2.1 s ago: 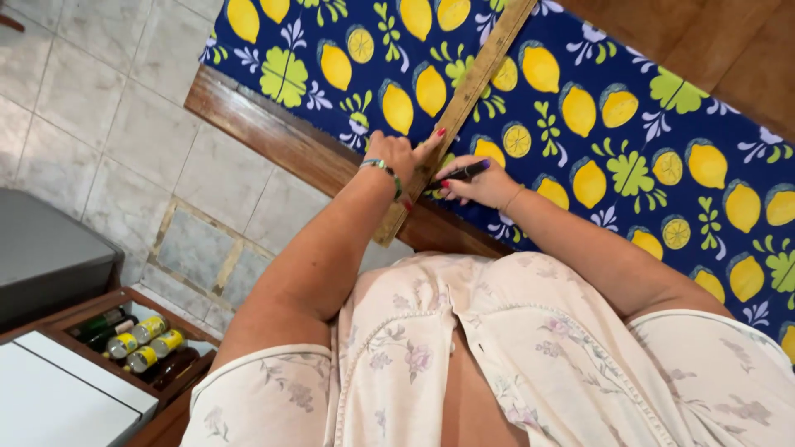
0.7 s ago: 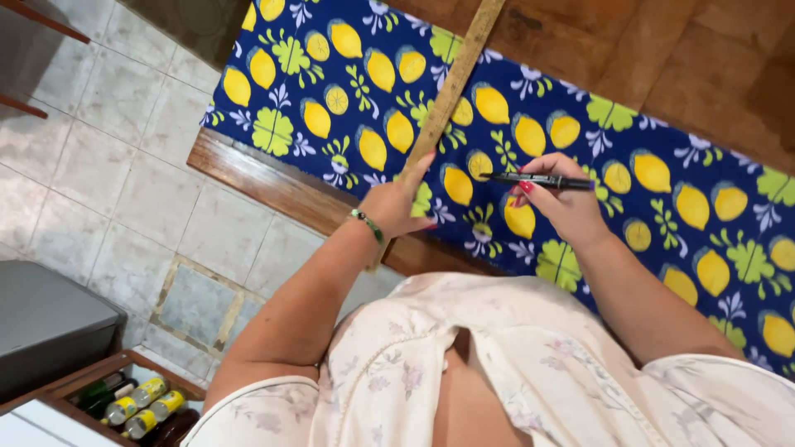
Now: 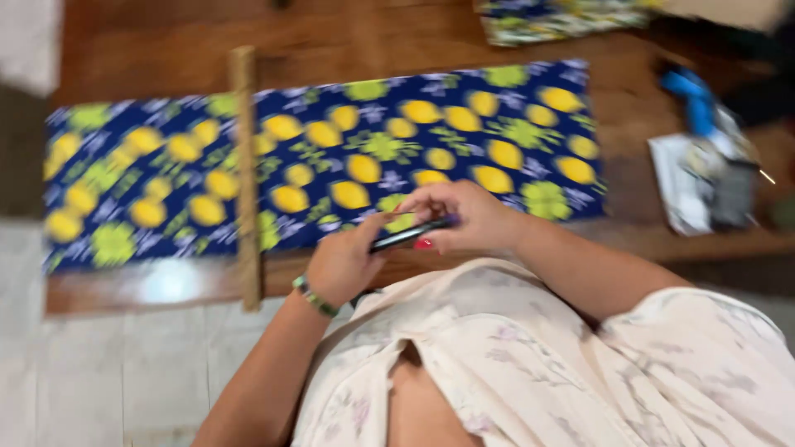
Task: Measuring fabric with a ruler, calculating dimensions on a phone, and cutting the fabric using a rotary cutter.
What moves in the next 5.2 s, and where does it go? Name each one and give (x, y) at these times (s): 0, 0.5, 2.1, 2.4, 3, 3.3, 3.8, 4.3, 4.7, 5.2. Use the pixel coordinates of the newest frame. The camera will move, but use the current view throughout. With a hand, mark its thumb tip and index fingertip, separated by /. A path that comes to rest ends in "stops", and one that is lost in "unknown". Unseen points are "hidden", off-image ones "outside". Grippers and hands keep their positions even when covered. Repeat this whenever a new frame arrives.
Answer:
black marker with purple end: (412, 232) (488, 262) (608, 196) (608, 196) (608, 196) (604, 185) (652, 167) (732, 249) (785, 286) outside
roll of masking tape: hidden (794, 169) (713, 158) (720, 142) (662, 248) (593, 239) (534, 231) (783, 297) outside outside
black marker cap: hidden hidden hidden hidden hidden hidden hidden (683, 296) (737, 338) (742, 360)
left hand: (381, 260)/(391, 215) (509, 198)/(521, 206) unknown
right hand: (418, 244)/(402, 211) (517, 277)/(500, 260) (681, 180)/(691, 168) (685, 162)/(686, 158) (595, 252)/(580, 243) (607, 203)/(613, 193) (626, 184)/(636, 186) (697, 309)/(667, 280) (779, 337)/(749, 317) outside

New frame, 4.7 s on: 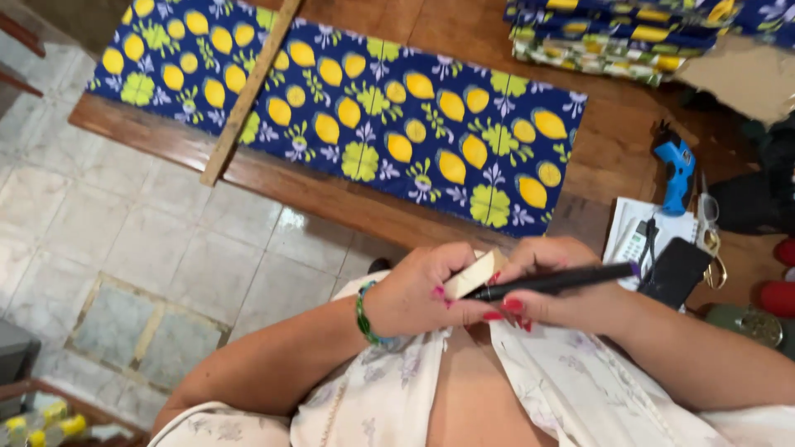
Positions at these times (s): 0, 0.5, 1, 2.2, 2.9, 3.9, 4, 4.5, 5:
black marker with purple end: (554, 281) (699, 252) (601, 264) (605, 274) (611, 264) (608, 261) (609, 258) stops
black marker cap: (478, 294) (472, 312) (480, 311) stops
left hand: (498, 313)/(474, 285) (486, 333)/(454, 307) (491, 329)/(461, 301) (492, 328)/(469, 298) (493, 328)/(472, 297) (492, 331)/(471, 300) (492, 331)/(471, 300) (491, 329)/(470, 301) (484, 327)/(466, 302)
right hand: (506, 302)/(503, 287) (681, 264)/(658, 241) (532, 288)/(523, 274) (510, 293)/(511, 282) (524, 290)/(524, 279) stops

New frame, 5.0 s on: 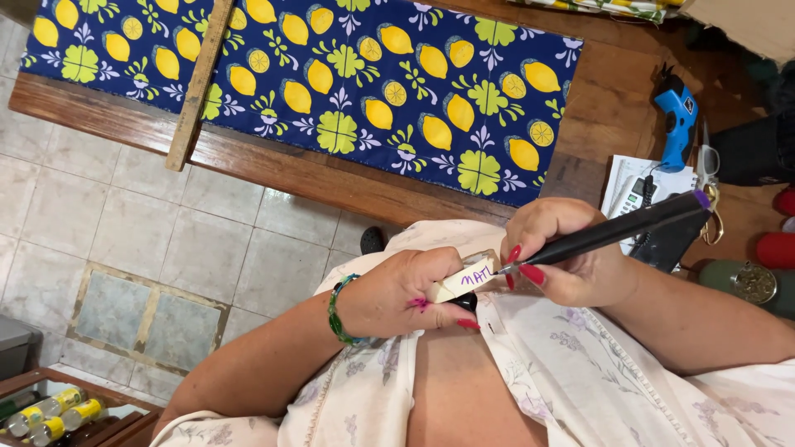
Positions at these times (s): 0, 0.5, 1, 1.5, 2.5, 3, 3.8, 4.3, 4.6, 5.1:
black marker with purple end: (606, 233) (608, 228) (604, 226) (604, 225) (599, 222) (597, 216) (608, 211) (561, 261) (543, 256) (528, 224)
roll of masking tape: (466, 276) (466, 277) (464, 276) (465, 276) (465, 282) (466, 281) (462, 270) (454, 245) (454, 246) (464, 222)
black marker cap: (466, 302) (464, 302) (461, 300) (461, 303) (458, 309) (457, 310) (455, 296) (451, 269) (452, 270) (456, 251)
left hand: (471, 317)/(451, 290) (469, 318)/(451, 292) (463, 316)/(446, 290) (465, 317)/(447, 292) (471, 327)/(449, 297) (467, 329)/(448, 299) (465, 315)/(447, 287) (467, 285)/(444, 262) (468, 281)/(443, 264) (474, 278)/(469, 213)
right hand: (513, 275)/(513, 262) (517, 265)/(512, 252) (519, 264)/(514, 248) (519, 261)/(518, 249) (522, 272)/(518, 261) (525, 262)/(521, 254) (535, 250)/(528, 237) (487, 283)/(490, 260) (500, 276)/(490, 249) (502, 242)/(490, 229)

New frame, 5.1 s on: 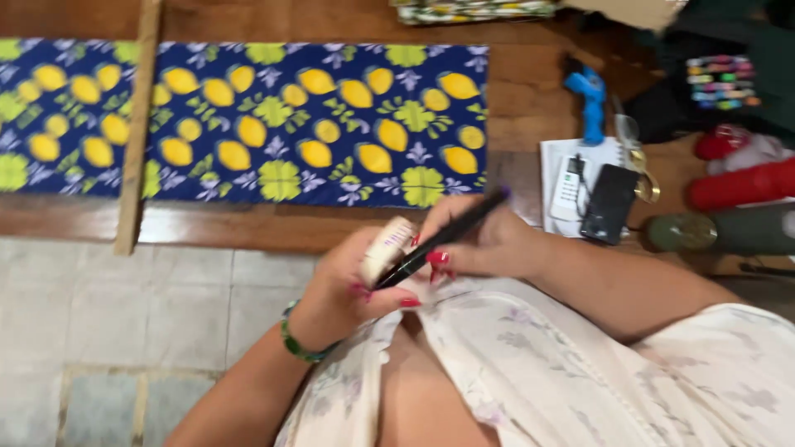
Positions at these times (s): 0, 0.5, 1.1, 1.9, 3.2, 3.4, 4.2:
black marker with purple end: (445, 237) (521, 204) (521, 190) stops
roll of masking tape: (388, 250) (395, 231) (444, 228) (447, 229) (558, 122) stops
tape label reading MATEROS: hidden hidden (444, 232) (413, 254) (238, 173) (211, 134) (209, 122)
left hand: (417, 297)/(399, 236) (414, 253)/(416, 219) (416, 238)/(401, 239) (389, 252)/(385, 273) (218, 186)/(228, 195) (201, 147)/(208, 154) (194, 128)/(207, 137)
right hand: (429, 259)/(419, 248) (503, 200)/(527, 198) (461, 247)/(456, 235) (452, 248)/(426, 227) (305, 143)/(300, 145) (256, 109)/(242, 103) (229, 122)/(208, 112)

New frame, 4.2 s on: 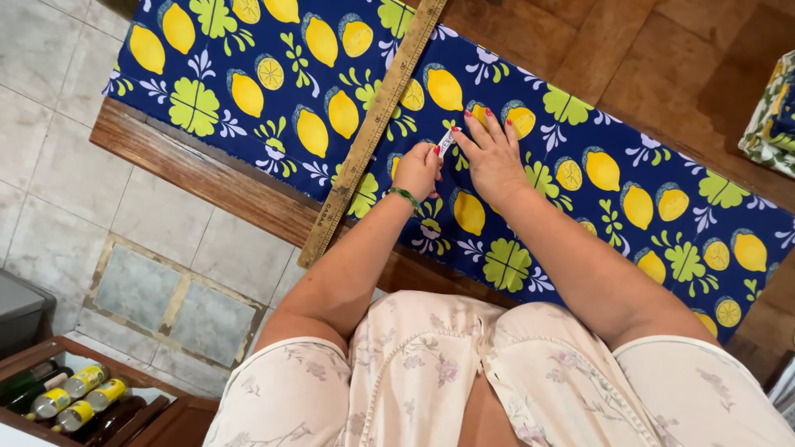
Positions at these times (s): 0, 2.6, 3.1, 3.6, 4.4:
wooden ruler: (375, 122) (375, 122) (375, 122) (376, 90) outside
blue electric fabric cutter: hidden outside (732, 353) (643, 422) (405, 414)
left hand: (435, 150)/(441, 163) (364, 388)/(362, 364) (354, 325)/(347, 317) (335, 224)/(323, 174) (203, 116)/(183, 63)
right hand: (471, 155)/(453, 132) outside unknown

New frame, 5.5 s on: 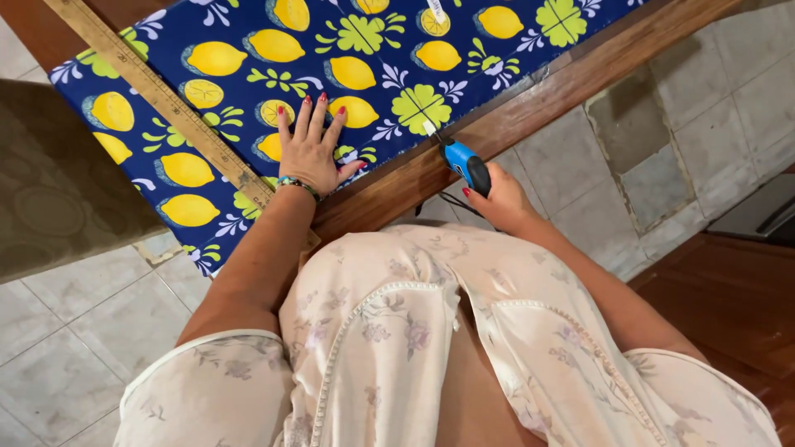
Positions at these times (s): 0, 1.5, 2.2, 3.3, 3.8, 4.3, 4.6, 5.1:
blue electric fabric cutter: (465, 164) (464, 162) (463, 159) (449, 132) (431, 104) (415, 73) (401, 47) (377, 4)
right hand: (466, 194)/(482, 176) (467, 188)/(481, 166) (464, 184)/(480, 164) (452, 158)/(468, 138) (437, 130)/(451, 117) (419, 94)/(433, 85) (403, 69)/(420, 58) (379, 28)/(397, 18)

